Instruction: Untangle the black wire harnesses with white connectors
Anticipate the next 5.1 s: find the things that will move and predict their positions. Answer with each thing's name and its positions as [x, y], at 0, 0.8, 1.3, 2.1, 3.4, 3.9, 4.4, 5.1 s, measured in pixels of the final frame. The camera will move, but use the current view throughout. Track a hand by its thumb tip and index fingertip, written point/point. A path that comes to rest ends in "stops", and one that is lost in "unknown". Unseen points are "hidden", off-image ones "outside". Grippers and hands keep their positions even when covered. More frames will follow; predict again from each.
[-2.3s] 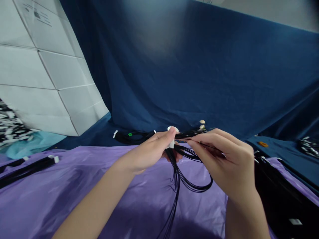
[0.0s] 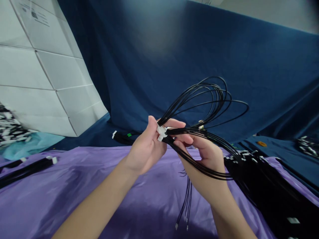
black wire harness with white connectors: [180, 131] [179, 127] [179, 131] [174, 124] [178, 128] [180, 135] [181, 140] [182, 145]
left hand: [153, 112]/[184, 127] [156, 112]/[181, 129] [159, 112]/[185, 130] [148, 106]/[174, 124] [155, 111]/[177, 125] [161, 114]/[182, 131] [168, 118]/[186, 138] [174, 124]/[193, 140]
right hand: [177, 141]/[173, 136] [176, 135]/[169, 135] [174, 137]/[165, 134] [184, 146]/[184, 152] [226, 141]/[220, 144] [259, 127]/[244, 121] [309, 123]/[304, 117] [205, 146]/[208, 138]

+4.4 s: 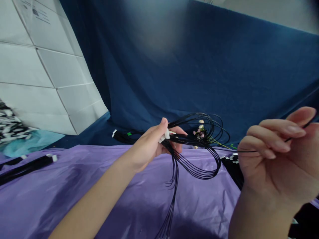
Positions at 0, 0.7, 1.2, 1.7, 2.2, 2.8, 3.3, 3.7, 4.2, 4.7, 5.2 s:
black wire harness with white connectors: [181, 139] [182, 144] [183, 146] [183, 146] [183, 148] [182, 149] [181, 149] [180, 150] [180, 150] [178, 138] [180, 132]
left hand: [168, 117]/[186, 137] [174, 123]/[193, 139] [174, 124]/[194, 141] [174, 124]/[193, 141] [175, 126]/[194, 141] [177, 125]/[185, 153] [176, 125]/[179, 158] [176, 125]/[178, 159] [176, 126]/[178, 159] [162, 113]/[185, 127] [160, 111]/[186, 122]
right hand: [310, 123]/[305, 117] [205, 146]/[209, 137] [205, 146]/[209, 139] [205, 146]/[208, 139] [203, 144]/[206, 137] [195, 147]/[192, 143] [193, 145]/[190, 144] [192, 145]/[189, 145] [192, 144]/[189, 144] [215, 130]/[215, 126] [183, 146]/[184, 154]

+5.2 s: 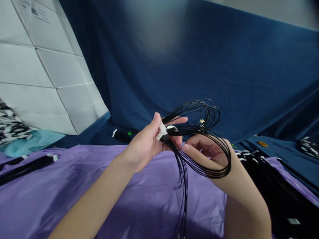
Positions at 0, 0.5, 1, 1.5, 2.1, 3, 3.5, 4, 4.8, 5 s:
black wire harness with white connectors: [180, 131] [184, 129] [184, 130] [181, 129] [180, 134] [181, 140] [182, 145] [182, 147] [184, 149] [185, 151]
left hand: [160, 110]/[186, 122] [163, 113]/[189, 124] [163, 113]/[189, 125] [160, 112]/[185, 123] [161, 113]/[188, 130] [168, 117]/[190, 135] [177, 123]/[193, 142] [176, 124]/[193, 145] [181, 129]/[195, 149] [183, 132]/[185, 156]
right hand: [183, 146]/[184, 154] [181, 146]/[176, 145] [182, 145]/[178, 147] [189, 142]/[190, 148] [258, 131]/[251, 119] [220, 142]/[223, 141] [201, 147]/[200, 152] [197, 148]/[196, 155] [199, 150]/[203, 163] [200, 150]/[214, 167]

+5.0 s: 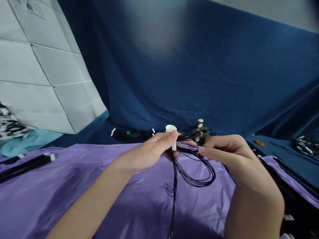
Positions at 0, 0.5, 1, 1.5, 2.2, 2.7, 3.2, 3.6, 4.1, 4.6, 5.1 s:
black wire harness with white connectors: [183, 149] [183, 153] [179, 148] [178, 148] [178, 150] [179, 137] [178, 124] [180, 125] [180, 122] [181, 124] [183, 124]
left hand: [182, 130]/[183, 155] [182, 134]/[175, 156] [177, 126]/[174, 147] [176, 124]/[173, 145] [182, 131]/[180, 147] [168, 117]/[184, 129] [155, 105]/[180, 119] [156, 108]/[181, 119] [153, 108]/[179, 114] [155, 109]/[181, 117] [157, 111]/[187, 118]
right hand: [198, 148]/[212, 165] [196, 147]/[206, 164] [188, 143]/[187, 142] [187, 141]/[185, 142] [187, 138]/[187, 139] [220, 126]/[217, 124] [187, 136]/[185, 141] [180, 146]/[178, 146] [178, 146]/[175, 144] [179, 147]/[175, 146] [180, 145]/[175, 143]

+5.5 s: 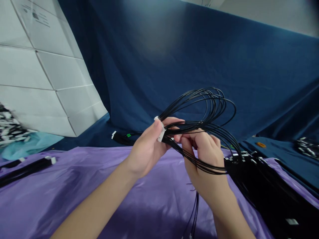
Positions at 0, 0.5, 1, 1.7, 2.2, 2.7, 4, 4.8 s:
black wire harness with white connectors: [182, 127] [176, 122] [179, 135] [177, 137] [179, 139] [182, 147] [185, 154] [185, 155]
left hand: [158, 116]/[182, 123] [155, 113]/[174, 117] [165, 118]/[178, 126] [162, 115]/[173, 125] [165, 117]/[178, 128] [174, 124]/[189, 137] [178, 133]/[188, 154] [181, 136]/[184, 159]
right hand: [185, 141]/[180, 141] [200, 154]/[196, 152] [203, 141]/[203, 144] [267, 130]/[264, 131] [312, 131]/[306, 138] [213, 155]/[214, 150] [208, 150]/[209, 150] [203, 148]/[202, 147]

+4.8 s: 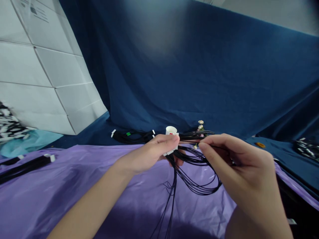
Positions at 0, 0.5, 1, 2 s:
black wire harness with white connectors: [185, 155] [185, 155] [179, 132] [180, 133]
left hand: [182, 135]/[184, 159] [181, 134]/[189, 154] [159, 112]/[182, 117] [159, 113]/[184, 119]
right hand: [204, 148]/[203, 147] [204, 148]/[204, 145] [202, 143]/[201, 144] [181, 150]/[181, 152]

